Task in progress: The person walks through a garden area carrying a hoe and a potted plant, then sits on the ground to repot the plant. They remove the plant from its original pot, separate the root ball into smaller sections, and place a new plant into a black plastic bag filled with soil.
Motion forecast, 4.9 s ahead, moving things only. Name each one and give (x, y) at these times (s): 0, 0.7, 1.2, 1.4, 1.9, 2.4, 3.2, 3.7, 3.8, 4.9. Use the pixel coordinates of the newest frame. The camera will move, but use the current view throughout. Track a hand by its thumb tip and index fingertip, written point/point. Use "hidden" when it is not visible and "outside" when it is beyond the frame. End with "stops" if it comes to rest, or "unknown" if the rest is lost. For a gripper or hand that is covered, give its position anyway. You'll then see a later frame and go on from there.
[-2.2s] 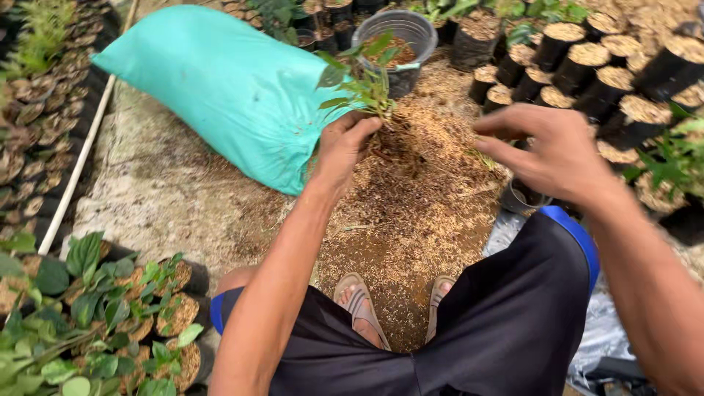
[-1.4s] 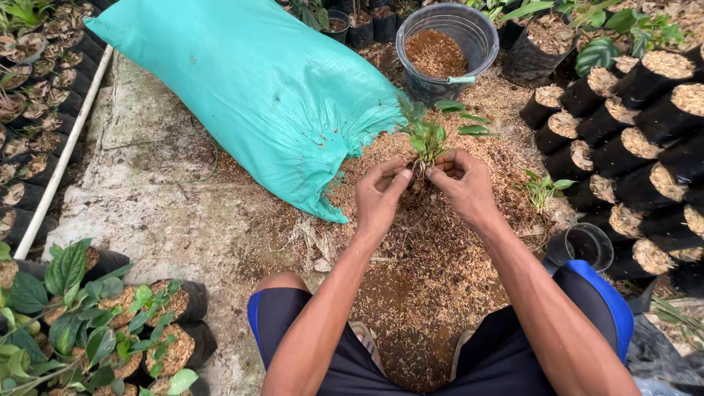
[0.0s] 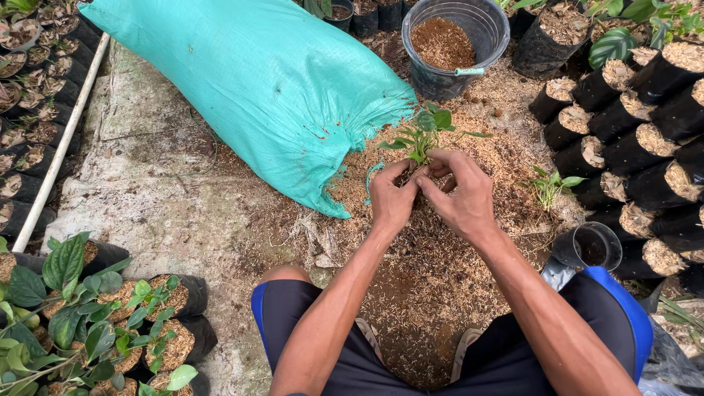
larger leafy plant clump with roots: (420, 148) (428, 150) (405, 142) (407, 141) (424, 143) (434, 159) (451, 147) (509, 130) (534, 134) (573, 179)
left hand: (423, 172)/(417, 160) (432, 175)/(422, 159) (411, 165)/(399, 154) (409, 164)/(397, 152) (424, 170)/(425, 160) (427, 177)/(427, 174) (429, 177)/(427, 162) (408, 182)/(405, 167) (402, 201)/(398, 189) (362, 273)/(364, 264)
right hand: (425, 179)/(432, 156) (445, 161)/(448, 159) (450, 161)/(450, 157) (444, 174)/(441, 168) (437, 171)/(440, 147) (436, 181)/(438, 168) (442, 177)/(444, 154) (490, 152)/(494, 133) (542, 143)/(541, 131) (575, 193)/(602, 172)

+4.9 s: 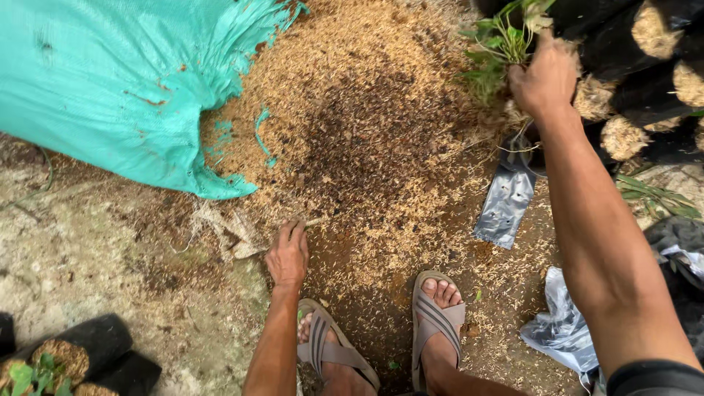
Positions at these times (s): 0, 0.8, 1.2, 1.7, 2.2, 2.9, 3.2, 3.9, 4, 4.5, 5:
larger leafy plant clump with roots: (515, 46) (500, 48) stops
rice husk and soil potting mix: (357, 110) (357, 110) (357, 110) (357, 110) (354, 108) (350, 112) (341, 112) (338, 105) (332, 104) (341, 112) (349, 114)
left hand: (301, 231)/(301, 221) (476, 253)/(485, 232) (349, 208)/(345, 195) (342, 225)/(313, 220) (360, 218)/(368, 210) (346, 164)/(326, 165) (316, 181)/(302, 185) (299, 169)/(278, 161) (308, 166)/(283, 164) (323, 159)/(317, 154) (311, 184)/(293, 177)
right hand: (519, 67)/(550, 26) (517, 254)/(514, 238) outside (425, 180)/(440, 152) (387, 206)/(378, 205) (381, 133)/(400, 121) (381, 106)/(394, 117) (372, 72)/(385, 63) (373, 77)/(384, 64) (375, 98)/(376, 106) (427, 121)/(431, 103)

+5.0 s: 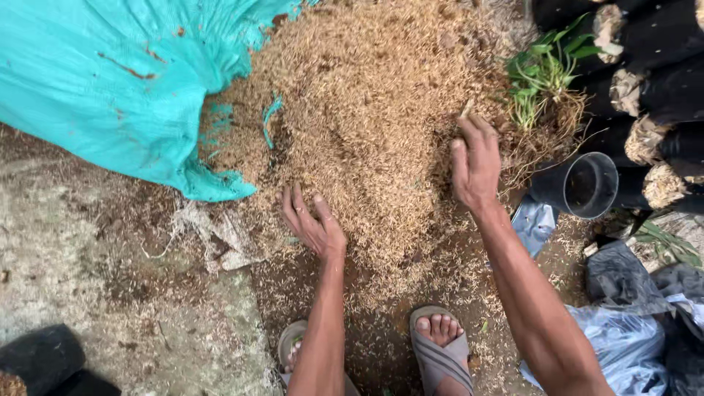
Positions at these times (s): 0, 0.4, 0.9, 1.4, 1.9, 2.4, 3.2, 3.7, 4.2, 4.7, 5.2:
larger leafy plant clump with roots: (553, 82) (553, 82) (553, 82) (549, 79) (572, 84) (597, 279) (579, 257) stops
small green plant division: (525, 107) (525, 107) (525, 107) (528, 98) (545, 89) (572, 273) (548, 267) stops
rice husk and soil potting mix: (374, 126) (367, 122) (367, 122) (367, 122) (367, 122) (367, 122) (361, 126) (364, 124) (349, 129) (352, 128) (361, 130)
left hand: (319, 197)/(297, 184) (319, 198)/(295, 185) (320, 203)/(294, 189) (319, 202)/(294, 188) (318, 199)/(292, 185) (317, 198)/(290, 184) (321, 203)/(295, 188) (325, 203)/(292, 185) (322, 217)/(296, 196) (305, 203)/(271, 187) (350, 184)/(322, 173)
right hand: (458, 147)/(461, 126) (510, 115)/(522, 100) (461, 113)/(473, 89) (512, 129)/(555, 83) (529, 118)/(561, 106) (550, 297)/(581, 291) (448, 149)/(425, 128) (452, 127)/(442, 109) (399, 56)/(397, 67) (437, 78)/(443, 53) (421, 129)/(432, 129)

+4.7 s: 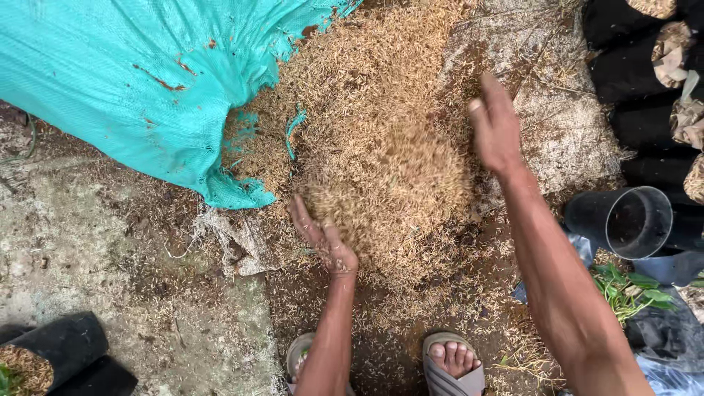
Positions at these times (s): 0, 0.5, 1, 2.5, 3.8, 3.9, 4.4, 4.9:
rice husk and soil potting mix: (380, 143) (389, 145) (377, 140) (398, 174) (422, 154) (415, 149) (391, 133) (392, 150)
left hand: (326, 218)/(294, 198) (373, 200)/(346, 185) (349, 201)/(313, 189) (377, 221)/(350, 191) (398, 150)/(398, 156) (379, 147)/(366, 154) (365, 189)/(325, 174) (351, 220)/(324, 204)
right hand: (474, 97)/(483, 69) (452, 150)/(465, 147) (441, 147)/(447, 128) (470, 199)/(472, 166) (489, 105)/(494, 99) (474, 111)/(477, 118) (453, 148)/(472, 127) (504, 183)/(515, 154)

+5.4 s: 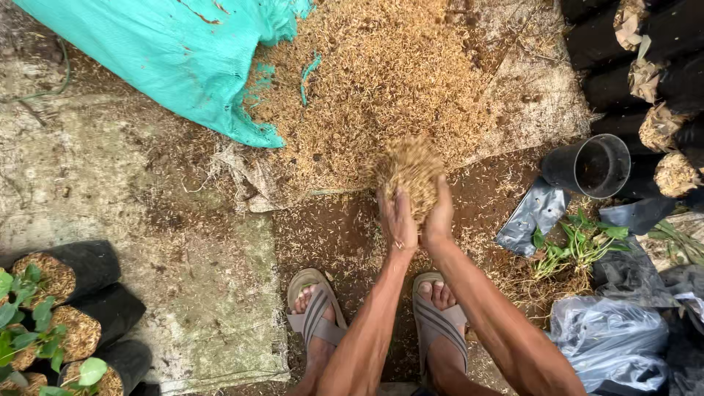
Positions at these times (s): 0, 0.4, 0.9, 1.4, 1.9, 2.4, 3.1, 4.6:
black plastic planting bag: (532, 217) (532, 217) (532, 217) (532, 217) (538, 211) (552, 207) (348, 76) (407, 59)
left hand: (398, 190)/(381, 179) (347, 213)/(325, 199) (362, 208)/(350, 194) (375, 178)/(371, 179) (367, 177)/(372, 169) (394, 175)/(389, 155) (347, 61)/(346, 59) (382, 66)/(370, 37)
right hand: (445, 176)/(438, 174) (446, 233)/(467, 180) (383, 215)/(374, 191) (445, 130)/(456, 129) (501, 218)/(535, 209) (543, 206)/(548, 192) (421, 51)/(422, 20) (427, 45)/(419, 35)

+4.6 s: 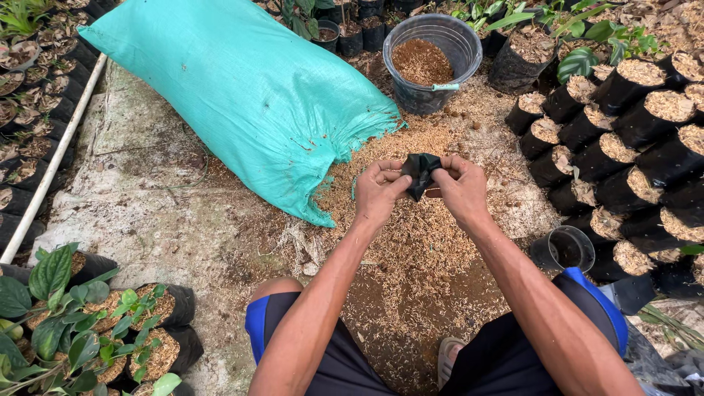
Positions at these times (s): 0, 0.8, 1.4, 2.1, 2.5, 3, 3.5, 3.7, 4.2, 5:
black plastic planting bag: (421, 174) (420, 179) (412, 150) (435, 170) (431, 162) (472, 154) (467, 156) (462, 155) (469, 156) (458, 156)
left hand: (408, 179)/(401, 165) (424, 183)/(420, 165) (388, 167)/(383, 163) (405, 163)/(403, 154) (423, 177)/(428, 164) (425, 176)/(433, 151) (411, 179)/(419, 144) (431, 179)/(407, 144) (418, 179)/(414, 137) (430, 174)/(407, 141)
right hand: (432, 170)/(428, 165) (421, 178)/(421, 172) (441, 167)/(441, 158) (409, 182)/(411, 171) (422, 182)/(420, 180) (471, 133)/(466, 135) (442, 144)/(447, 135) (435, 149)/(444, 136) (437, 153)/(443, 137) (426, 152)/(439, 132)

